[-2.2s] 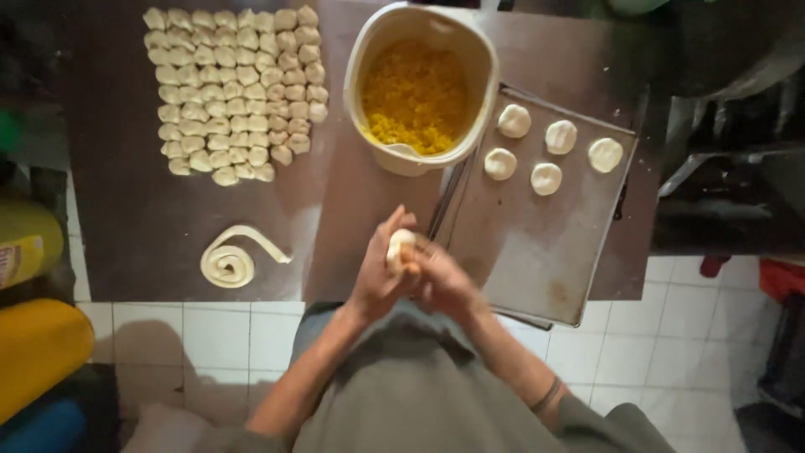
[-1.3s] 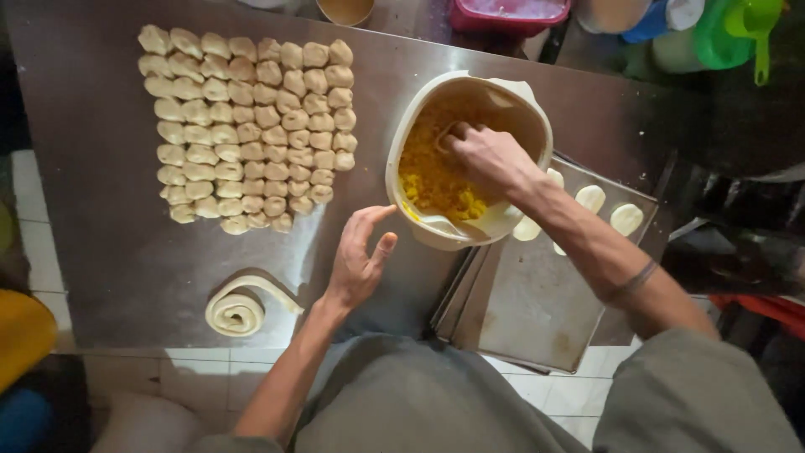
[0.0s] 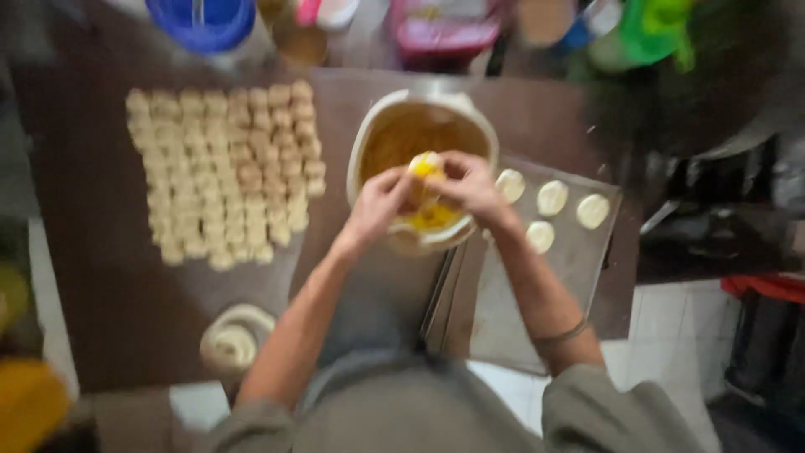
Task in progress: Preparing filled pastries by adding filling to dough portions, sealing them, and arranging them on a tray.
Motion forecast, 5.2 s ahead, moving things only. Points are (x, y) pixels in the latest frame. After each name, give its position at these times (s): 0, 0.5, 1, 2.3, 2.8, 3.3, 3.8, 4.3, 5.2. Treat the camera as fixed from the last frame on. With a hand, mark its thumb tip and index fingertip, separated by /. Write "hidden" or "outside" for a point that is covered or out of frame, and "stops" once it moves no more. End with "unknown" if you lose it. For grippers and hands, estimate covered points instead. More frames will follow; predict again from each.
dough portion (pastry): (425, 169) (425, 193) (393, 276) (344, 326) (344, 322) (507, 293) (594, 255) (581, 248) (583, 252)
dough portion (pastry): (298, 220) (298, 220) (298, 220) (298, 220) (298, 220) (298, 220) (298, 220) (298, 220) (305, 267)
left hand: (415, 177)/(420, 176) (426, 203)/(416, 191) (383, 265)/(380, 253) (348, 325)/(345, 320) (345, 328)/(340, 326) (312, 331)/(316, 322) (402, 339)/(405, 326) (386, 341)/(389, 328) (292, 324)/(293, 315)
right hand: (422, 183)/(427, 162) (426, 203)/(427, 179) (408, 296)/(399, 266) (352, 336)/(346, 327) (351, 333)/(352, 331) (508, 300)/(516, 286) (567, 274)/(586, 256) (542, 262)/(576, 243) (316, 259)/(325, 254)

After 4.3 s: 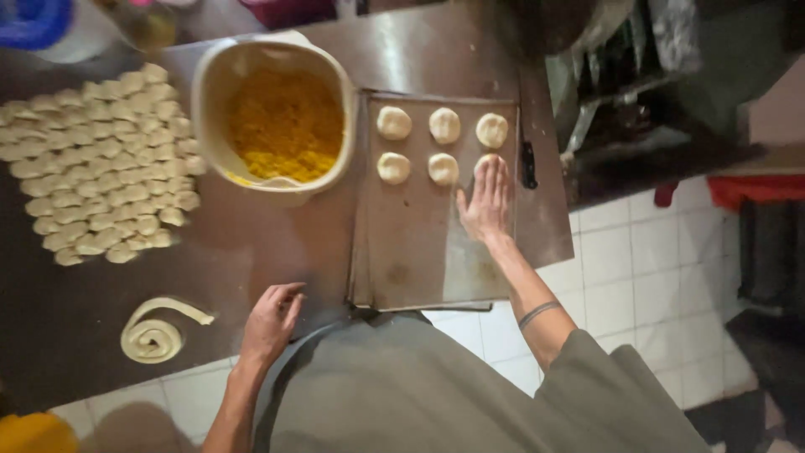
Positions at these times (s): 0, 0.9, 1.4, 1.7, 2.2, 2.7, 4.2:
dough portion (pastry): (172, 216) (194, 239) (158, 329) (195, 307) (298, 269) (301, 286) (326, 102)
coiled dough strip: (152, 340) (162, 326) (128, 343) (145, 341) stops
left hand: (301, 298)/(303, 285) (218, 305)/(216, 296) (199, 312)/(209, 321) (215, 306)/(227, 304) (279, 283)/(273, 261) (308, 290)/(297, 262) (183, 243)/(186, 216)
right hand: (460, 192)/(482, 161) (215, 232)/(229, 227) (175, 335)/(168, 316) (204, 292)/(207, 288) (306, 270)/(296, 239) (304, 279)/(297, 267) (353, 119)/(350, 115)

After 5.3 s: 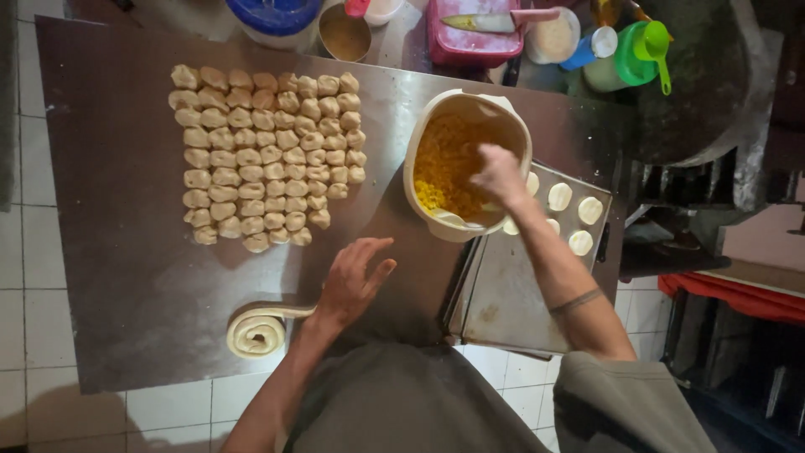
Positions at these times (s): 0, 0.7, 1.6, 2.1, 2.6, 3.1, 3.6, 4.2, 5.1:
dough portion (pastry): (482, 159) (459, 175) (477, 174) (474, 174) (456, 178) (463, 259) (511, 318) (542, 314) (399, 327)
left hand: (394, 263)/(392, 241) (433, 198)/(426, 165) (469, 189)/(466, 166) (458, 187)/(460, 161) (448, 179)/(443, 157) (446, 240)/(448, 224) (457, 254)/(456, 263) (496, 268)/(486, 248) (385, 313)/(383, 285)
right hand: (473, 180)/(476, 155) (466, 177)/(460, 162) (469, 179)/(473, 165) (480, 164)/(466, 157) (465, 179)/(465, 170) (449, 255)/(448, 227) (481, 298)/(490, 273) (504, 295)/(519, 269) (391, 319)/(387, 309)

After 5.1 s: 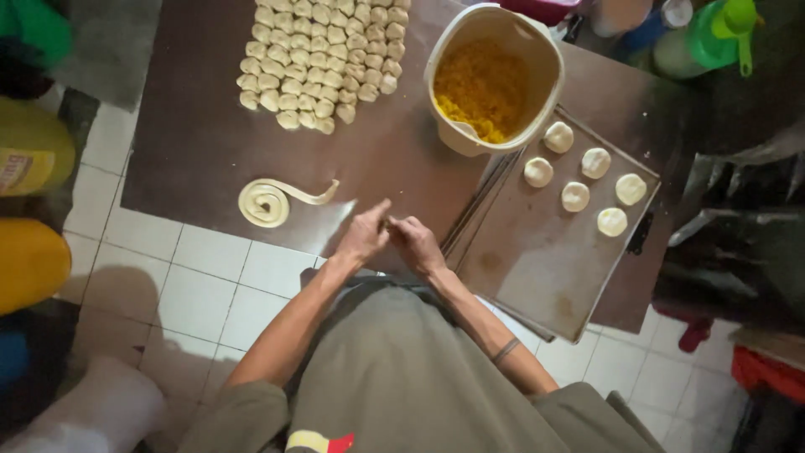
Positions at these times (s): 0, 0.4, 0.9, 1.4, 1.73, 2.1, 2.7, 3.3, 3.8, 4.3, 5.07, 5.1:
dough portion (pastry): (389, 224) (379, 229) (368, 224) (362, 227) (362, 227) (423, 222) (535, 209) (517, 207) (510, 202) stops
dough portion (pastry): (367, 93) (367, 93) (367, 93) (367, 93) (367, 93) (367, 93) (367, 93) (367, 93) (376, 96) (318, 179) (380, 162) (380, 169)
coiled dough strip: (264, 204) (264, 204) (264, 204) (264, 204) (264, 204) (264, 204) (264, 204) (264, 204) (257, 197) (263, 201) (258, 181) (260, 183)
left hand: (385, 231)/(390, 203) (386, 242)/(384, 239) (382, 242)/(383, 239) (364, 230)/(366, 222) (334, 214)/(339, 207) (349, 206)/(356, 200) (398, 235)/(403, 228) (359, 228)/(365, 221) (310, 188)/(314, 183) (341, 201)/(342, 201) (321, 202)/(327, 186) (321, 200)/(325, 189)
right hand: (389, 234)/(386, 222) (390, 245)/(390, 235) (388, 247)/(387, 242) (427, 208)/(444, 207) (405, 209)/(415, 201) (422, 239)/(436, 227) (502, 238)/(514, 223) (485, 233)/(508, 208) (383, 103)/(390, 109) (342, 194)/(351, 178) (379, 172)/(387, 154) (382, 171)/(391, 153)

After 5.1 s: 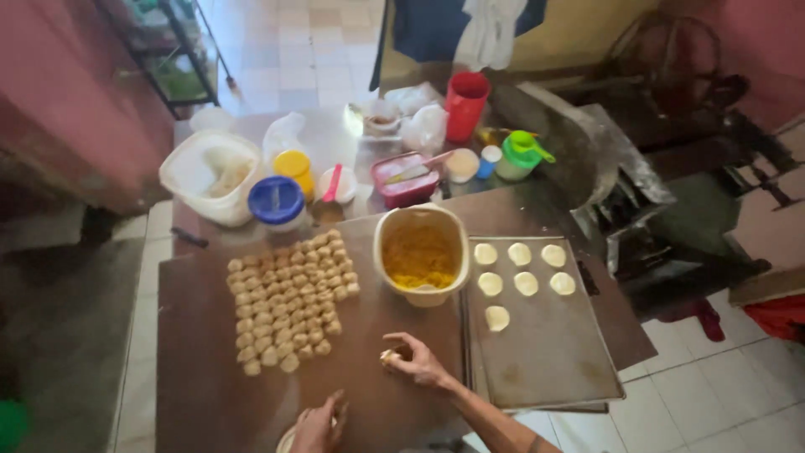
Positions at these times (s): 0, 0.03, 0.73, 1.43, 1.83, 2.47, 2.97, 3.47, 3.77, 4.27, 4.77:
dough portion (pastry): (390, 359) (393, 364) (417, 402) (382, 402) (364, 386) (467, 357) (445, 331) (428, 296) (428, 247) (415, 253) (417, 253)
left hand: (352, 425)/(349, 407) (350, 424)/(348, 412) (408, 403)/(408, 396) (380, 405)/(377, 390) (365, 385)/(365, 388) (458, 372)/(439, 353) (442, 335)/(439, 319) (406, 310)/(399, 295) (396, 321)/(399, 313) (394, 333)/(396, 325) (390, 350)/(390, 338)
right hand: (390, 366)/(387, 349) (392, 364)/(389, 346) (418, 400)/(412, 394) (382, 402)/(384, 393) (369, 386)/(366, 378) (470, 366)/(461, 357) (444, 339)/(447, 324) (438, 309)/(434, 306) (438, 270)/(432, 258) (422, 277)/(420, 269) (426, 267)/(422, 256)

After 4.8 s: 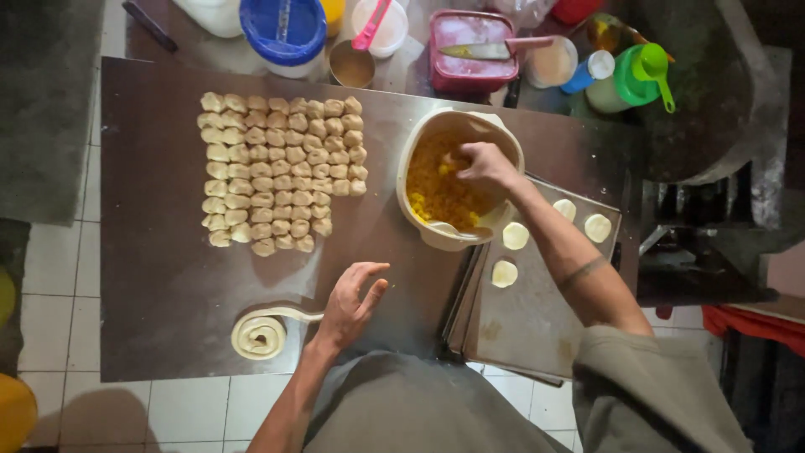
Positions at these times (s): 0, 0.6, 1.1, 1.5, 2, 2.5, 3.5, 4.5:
dough portion (pastry): (454, 161) (463, 163) (468, 166) (453, 176) (449, 193) (449, 224) (403, 277) (369, 305)
left hand: (384, 282)/(388, 264) (433, 205)/(428, 183) (465, 146)/(466, 156) (452, 173)/(441, 158) (453, 199)/(438, 177) (449, 218)/(439, 207) (403, 276)/(398, 266) (370, 308)/(374, 284)
right hand: (454, 176)/(455, 160) (457, 177)/(462, 159) (466, 173)/(469, 154) (467, 176)/(462, 165) (465, 199)/(460, 182) (463, 254)/(460, 208) (417, 292)/(413, 279) (375, 318)/(372, 298)

